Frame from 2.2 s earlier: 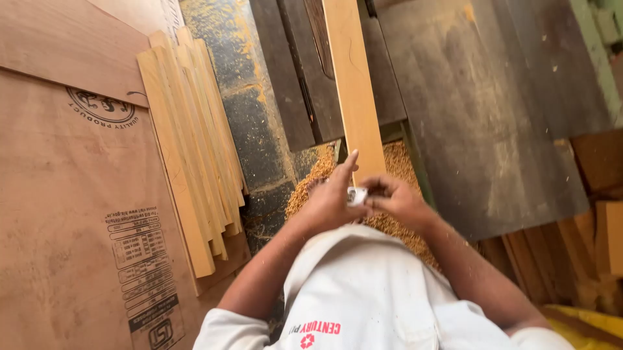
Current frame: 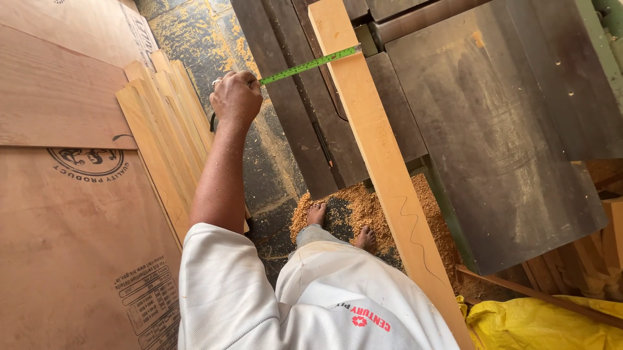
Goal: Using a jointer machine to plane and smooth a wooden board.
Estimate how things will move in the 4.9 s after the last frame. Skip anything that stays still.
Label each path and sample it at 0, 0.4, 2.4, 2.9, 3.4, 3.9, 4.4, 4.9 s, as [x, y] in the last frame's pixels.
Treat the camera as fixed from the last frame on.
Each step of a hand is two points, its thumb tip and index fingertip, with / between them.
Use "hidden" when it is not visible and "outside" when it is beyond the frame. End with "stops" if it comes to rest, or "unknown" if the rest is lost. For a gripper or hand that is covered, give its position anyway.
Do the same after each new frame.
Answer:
white tape measure: [238, 86] hidden [310, 65] stops
straight pale wooden board: hidden [383, 157] [622, 235] [614, 187] outside outside outside [616, 10]
left hand: [253, 83]/[253, 83] [301, 81]/[294, 83] outside/[592, 201] [613, 156]/[576, 139] [597, 112]/[567, 103] [574, 65]/[545, 58] [555, 21]/[527, 14] [556, 35]/[530, 35]

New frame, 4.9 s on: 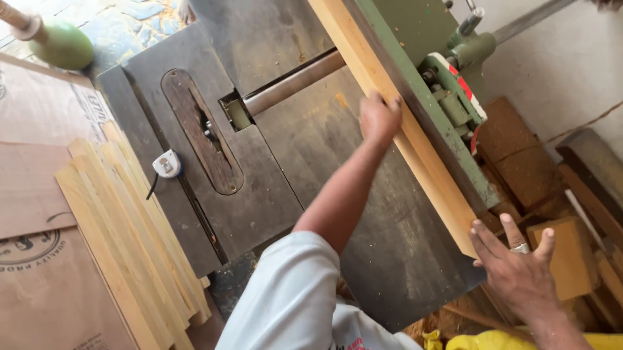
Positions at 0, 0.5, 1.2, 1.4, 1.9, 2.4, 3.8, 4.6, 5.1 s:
straight pale wooden board: [389, 102] [370, 94] [333, 50] [321, 39] [301, 13] outside [222, 251] [140, 241] [140, 241]
slim pen: [205, 227] [205, 227] [205, 227] [205, 227] [205, 227] [205, 227] [205, 227] [232, 247] [268, 296]
left hand: [399, 101]/[381, 102] [395, 97]/[376, 97] [389, 86]/[373, 86] [386, 89]/[372, 86] [376, 146]/[373, 129] [339, 163]/[338, 146] [269, 268]/[273, 270] [269, 269]/[280, 263] [270, 297]/[274, 305]
right hand: [481, 263]/[470, 229] [453, 226]/[448, 195] [415, 162]/[408, 135] [402, 139]/[393, 112] [372, 89]/[363, 60] [349, 56]/[341, 24] [374, 305]/[376, 286] [234, 233]/[235, 231] [262, 302]/[264, 302]

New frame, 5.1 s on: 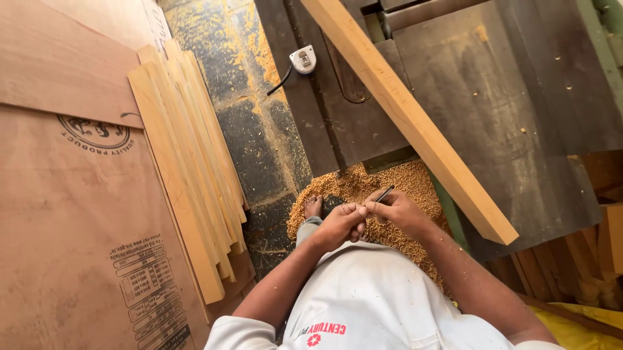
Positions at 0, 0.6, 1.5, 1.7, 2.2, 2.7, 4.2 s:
straight pale wooden board: [399, 105] [399, 105] [399, 105] [399, 105] [399, 105] [399, 105] [218, 311]
slim pen: [382, 196] [386, 26] [386, 40] [407, 47] [366, 105] [333, 152] [333, 152]
left hand: [363, 208]/[365, 216] [314, 193]/[312, 207] [326, 183]/[320, 197] [326, 185]/[318, 199] [330, 185]/[323, 199] [331, 203]/[325, 217] outside
right hand: [367, 205]/[364, 208] [378, 26]/[376, 25] [378, 40]/[376, 39] [395, 51]/[389, 50] [394, 136]/[401, 136] [399, 147]/[421, 128] [232, 330]/[235, 315]

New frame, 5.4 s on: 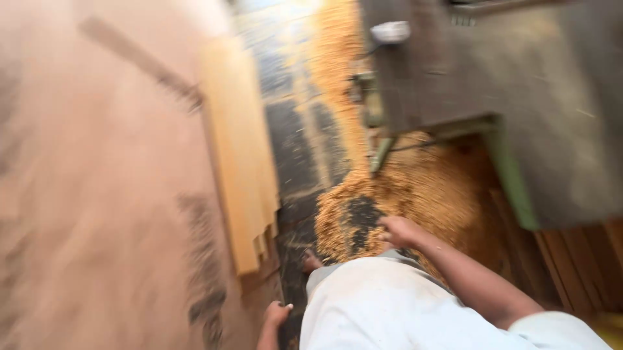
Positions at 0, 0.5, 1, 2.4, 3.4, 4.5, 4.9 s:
wide notched wooden board: hidden hidden hidden hidden [421, 8] [450, 97] [498, 84]
left hand: [294, 302]/[283, 301] [354, 216]/[346, 211] [323, 245]/[311, 244] [392, 248]/[378, 246] [427, 185]/[421, 190] [490, 218]/[463, 197] [588, 202]/[536, 156]
right hand: [380, 238]/[380, 225] [483, 178]/[511, 158] [550, 69]/[591, 53] [557, 212]/[562, 191] [549, 217]/[550, 199] [482, 200]/[464, 198] outside/[608, 183]

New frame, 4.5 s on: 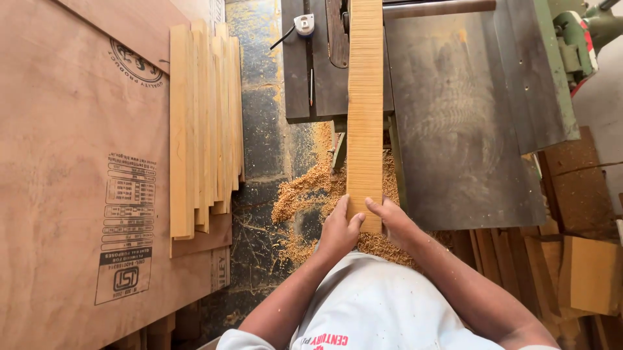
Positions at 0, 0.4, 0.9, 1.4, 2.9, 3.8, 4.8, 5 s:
wide notched wooden board: [365, 102] [383, 89] [397, 85] [438, 216] [498, 198] [486, 115] [475, 71] [474, 64]
left hand: [363, 215]/[348, 193] [385, 191]/[375, 151] [419, 206]/[413, 185] [429, 193]/[401, 167] [510, 203]/[498, 135] [503, 101]/[487, 43] [490, 33]/outside [488, 28]/outside
right hand: [370, 200]/[364, 199] [424, 218]/[408, 177] [448, 193]/[422, 174] outside outside [481, 234]/[502, 217] [474, 108]/[480, 91] [474, 98]/[479, 83]

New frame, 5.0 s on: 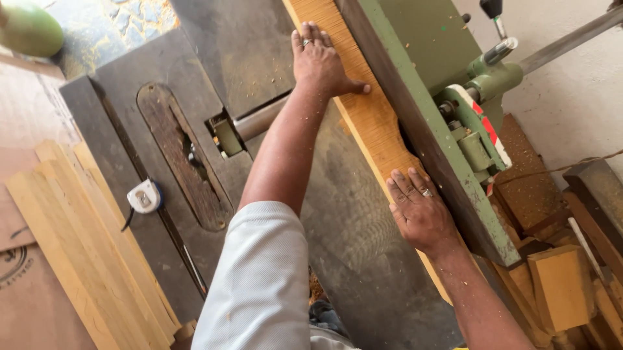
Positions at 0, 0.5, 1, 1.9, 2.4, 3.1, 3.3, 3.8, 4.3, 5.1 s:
wide notched wooden board: [375, 122] [359, 88] [335, 46] outside outside [185, 159] [209, 219] [246, 271] [242, 216] [245, 218]
left hand: [370, 96]/[322, 28] [352, 61]/outside [330, 13]/outside [170, 129]/[142, 101] [125, 213]/[99, 198] [234, 303]/[246, 307] [266, 308]/[290, 304] outside/[274, 337] outside/[277, 335] [273, 345]/[278, 322]
right hand: [392, 205]/[390, 181] [377, 164]/[379, 137] [352, 113]/[354, 86] [286, 10]/outside outside [219, 251]/[209, 216] [250, 314]/[231, 286] [307, 337]/[297, 309] [318, 243]/[331, 210] [464, 308]/[484, 315]

